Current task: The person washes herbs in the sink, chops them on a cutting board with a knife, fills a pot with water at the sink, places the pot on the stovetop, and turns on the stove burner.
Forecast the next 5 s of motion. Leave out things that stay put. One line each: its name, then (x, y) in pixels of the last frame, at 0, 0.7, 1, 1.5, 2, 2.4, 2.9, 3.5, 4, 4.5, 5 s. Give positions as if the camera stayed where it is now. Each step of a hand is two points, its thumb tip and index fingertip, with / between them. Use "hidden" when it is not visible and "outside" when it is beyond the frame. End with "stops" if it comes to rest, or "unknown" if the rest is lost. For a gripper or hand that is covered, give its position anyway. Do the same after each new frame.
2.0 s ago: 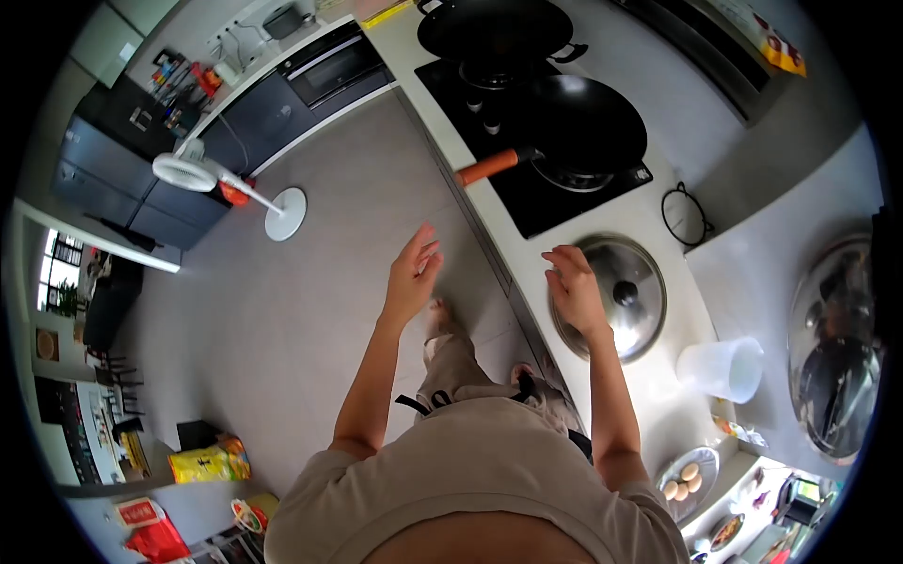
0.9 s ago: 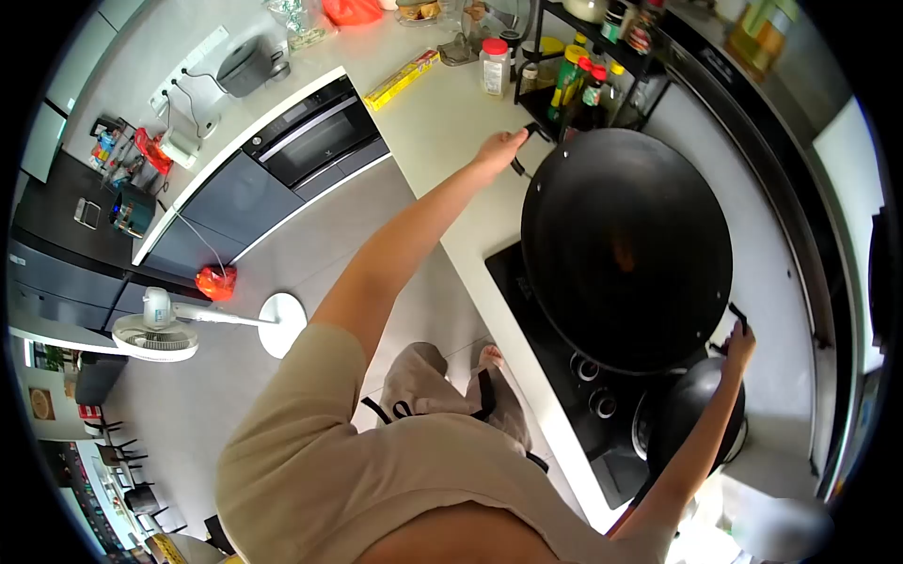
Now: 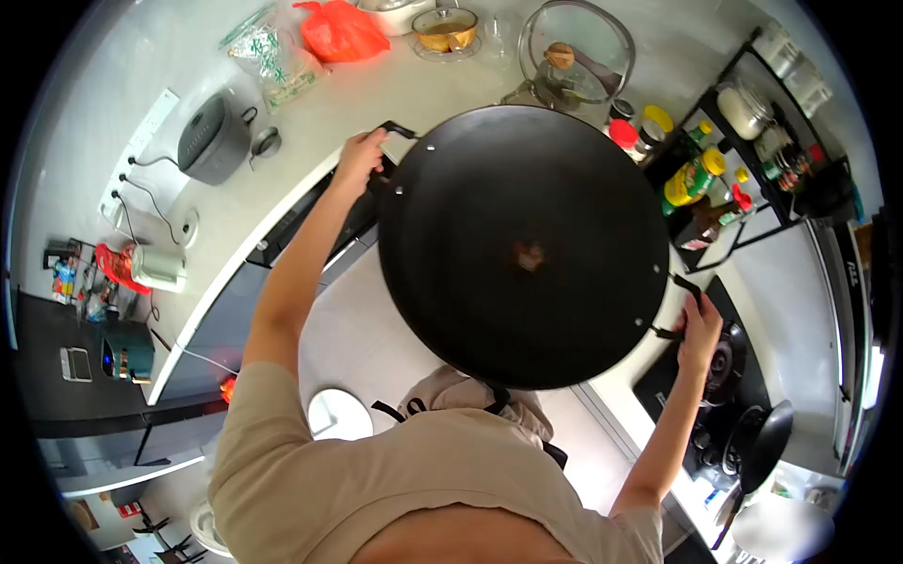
large black two-handled wok: (523, 248) (381, 102) (389, 93) (391, 96) (389, 92) (383, 85) (383, 85) (383, 85) (383, 85) hidden hidden
left hand: (383, 128)/(388, 139) (290, 76)/(293, 82) (304, 65)/(306, 71) (311, 58)/(308, 67) (324, 63)/(313, 61) (613, 361)/(629, 343) outside outside outside stops
right hand: (688, 295)/(685, 295) (488, 96)/(491, 100) (484, 83)/(486, 90) (483, 83)/(502, 89) (553, 281)/(565, 274) (566, 536)/(574, 531) outside outside outside outside outside

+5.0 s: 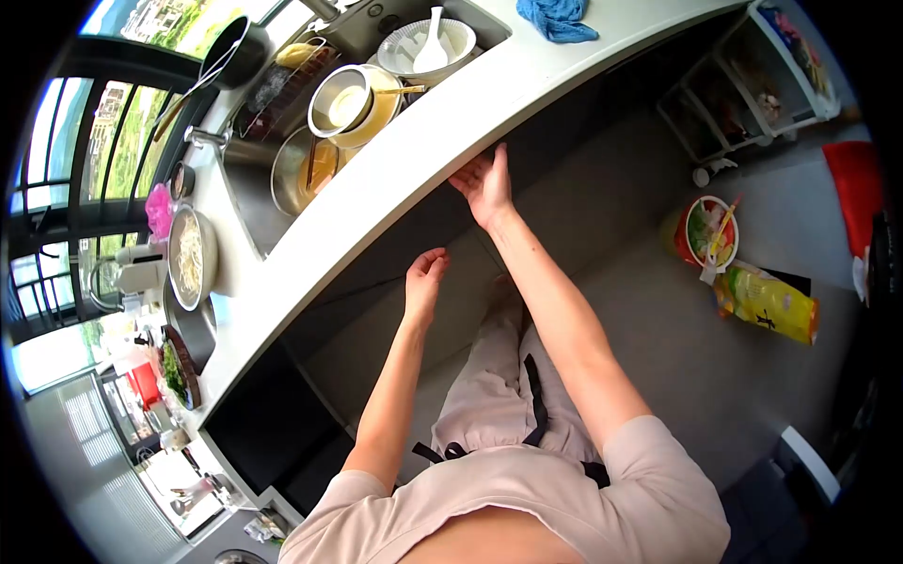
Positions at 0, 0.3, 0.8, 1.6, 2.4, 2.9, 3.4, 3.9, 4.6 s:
steel pot with black handles: hidden hidden hidden hidden (542, 199) (453, 304) (291, 159) (289, 43) (300, 15)
glass lid with a round wooden knob: hidden hidden hidden hidden (541, 189) (454, 303) (287, 153) outside outside
dark cabinet door: (529, 162) (556, 204) (659, 202) (666, 175) (647, 182) (564, 153) (507, 112) hidden hidden
left hand: (442, 257)/(444, 248) (488, 236)/(490, 232) (522, 150)/(535, 157) (524, 114)/(528, 111) (541, 238)/(536, 238) (437, 407)/(423, 404) (308, 265)/(297, 267) (273, 110)/(269, 116) (288, 66)/(282, 72)
right hand: (503, 143)/(466, 150) (577, 210)/(570, 234) (713, 213)/(714, 216) (730, 204)/(729, 208) (706, 218)/(706, 219) (541, 202)/(539, 214) (299, 167)/(304, 100) outside outside

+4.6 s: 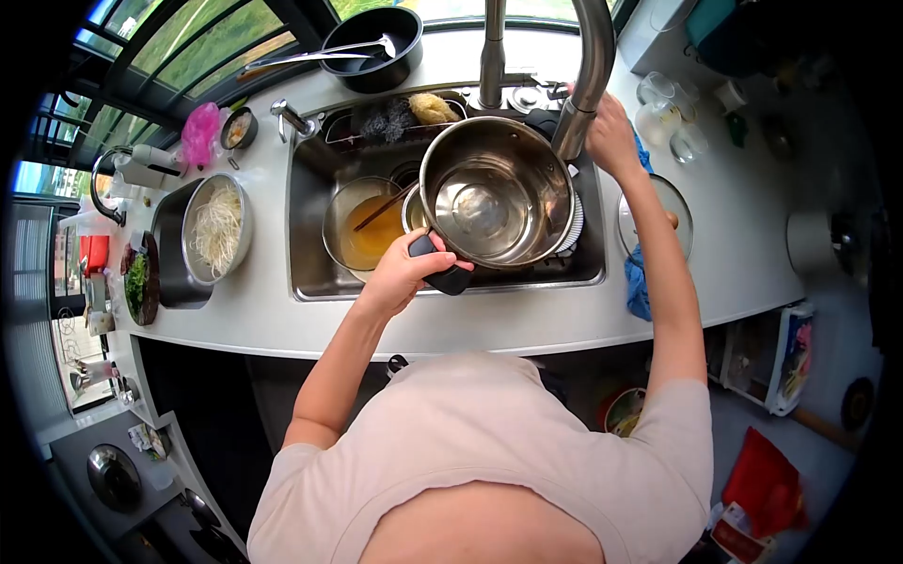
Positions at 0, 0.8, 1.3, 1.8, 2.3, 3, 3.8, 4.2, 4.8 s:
steel pot with black handles: (495, 193) (545, 199) (582, 217) (612, 243) (590, 247) (518, 220) (536, 241) (538, 203) (475, 127)
steel gooseneck faucet with lever: (588, 70) (595, 95) stops
left hand: (451, 258)/(441, 252) (468, 228)/(467, 215) (528, 197)/(528, 171) (545, 181)/(531, 181) (537, 183)/(525, 199) (460, 168)/(462, 179) (480, 205)/(508, 171) (492, 181)/(509, 141) (490, 187)/(516, 141)
right hand: (582, 119)/(574, 88) (635, 150)/(621, 161) (669, 199)/(664, 204) (687, 215)/(684, 227) (689, 216)/(671, 230) (601, 217)/(590, 220) (515, 193)/(505, 183) (493, 221)/(489, 223) (536, 228)/(533, 224)

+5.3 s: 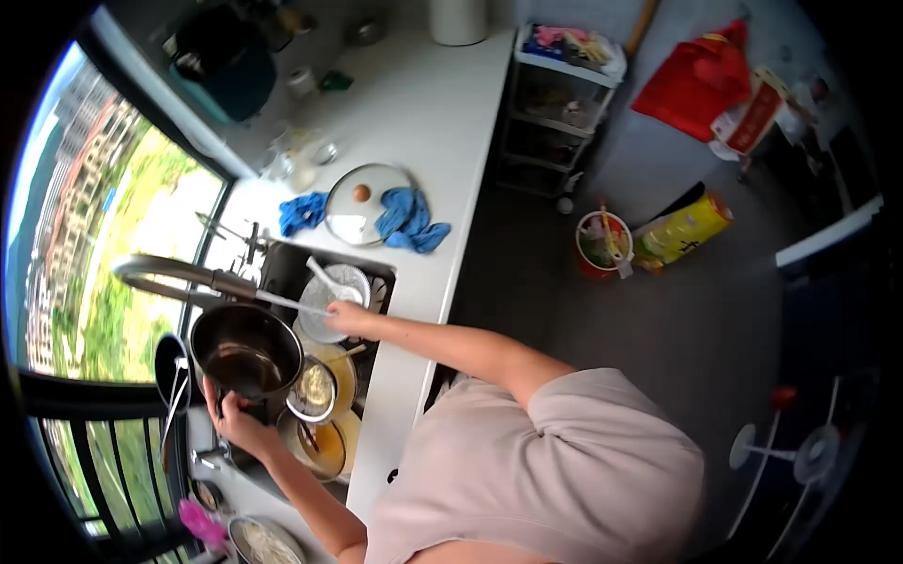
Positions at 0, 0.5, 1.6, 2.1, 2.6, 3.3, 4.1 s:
steel pot with black handles: (246, 352) (305, 317) (294, 320) (290, 324) (293, 328) (300, 322) (293, 327)
left hand: (232, 395)/(207, 375) (278, 387)/(268, 365) (298, 380)/(296, 376) (305, 385)/(302, 379) (306, 390)/(302, 386) unknown
right hand: (325, 322)/(327, 317) (338, 301)/(339, 296) (334, 287)/(317, 279) (331, 290)/(314, 283) (337, 292)/(322, 286) stops

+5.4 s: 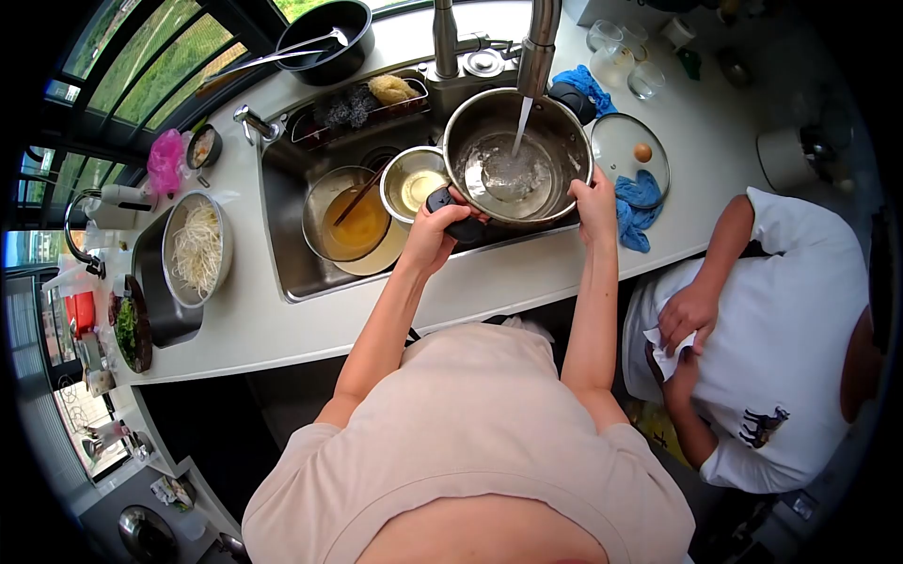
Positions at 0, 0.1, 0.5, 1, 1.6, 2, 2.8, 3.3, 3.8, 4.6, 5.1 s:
steel gooseneck faucet with lever: (539, 42) (539, 42) (539, 42) (539, 42) (539, 42) (539, 42) (539, 42) (539, 42) (539, 42) (549, 22) (552, 26)
left hand: (466, 210)/(465, 202) (465, 210)/(463, 202) (462, 208)/(459, 199) (462, 211)/(459, 201) (461, 213)/(458, 203) (461, 215)/(459, 206) (463, 216)/(460, 206) (460, 218)/(456, 209) (450, 221)/(448, 210) (455, 220)/(457, 208) (457, 220)/(459, 208)
right hand: (573, 188)/(568, 162) (572, 187)/(567, 164) (568, 186)/(563, 159) (570, 187)/(564, 159) (570, 188)/(564, 161) (569, 189)/(563, 163) (571, 189)/(565, 164) (567, 192)/(563, 162) (614, 147)/(615, 137) (510, 53)/(514, 44) (511, 55)/(512, 42)

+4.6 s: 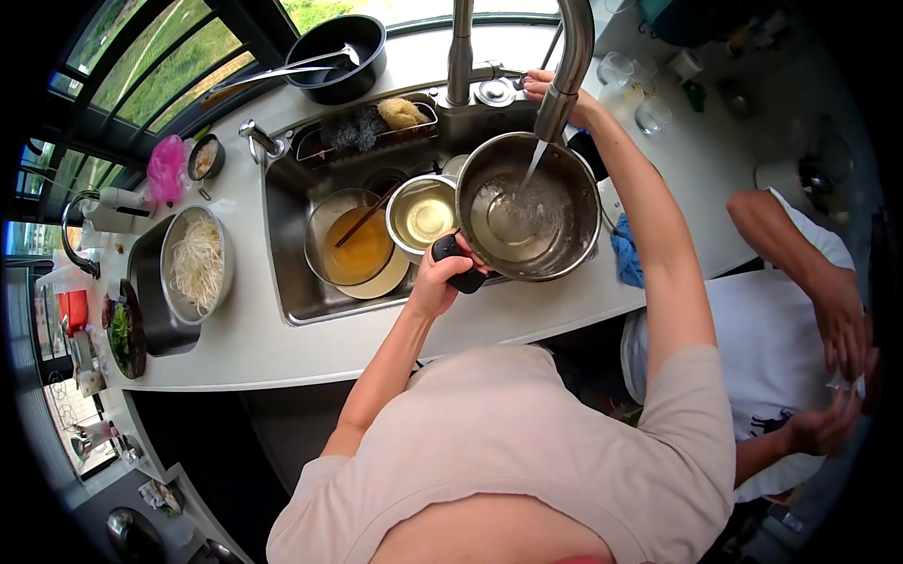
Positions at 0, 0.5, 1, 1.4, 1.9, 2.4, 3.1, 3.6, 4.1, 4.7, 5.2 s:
steel pot with black handles: (528, 206) (528, 205) (529, 207) (530, 208) (534, 208) (530, 237) (555, 358) (532, 517) outside outside outside
left hand: (466, 262)/(468, 250) (468, 262)/(470, 250) (470, 263)/(471, 249) (469, 263)/(471, 251) (472, 261)/(474, 250) (461, 301)/(461, 290) (458, 396)/(464, 382) (464, 507)/(474, 502) outside outside outside
right hand: (526, 88)/(529, 76) (526, 90)/(526, 74) (524, 91)/(526, 71) (522, 90)/(528, 73) (516, 96)/(518, 77) (652, 168)/(648, 148) (643, 333)/(650, 311) (583, 534)/(602, 524) outside outside outside

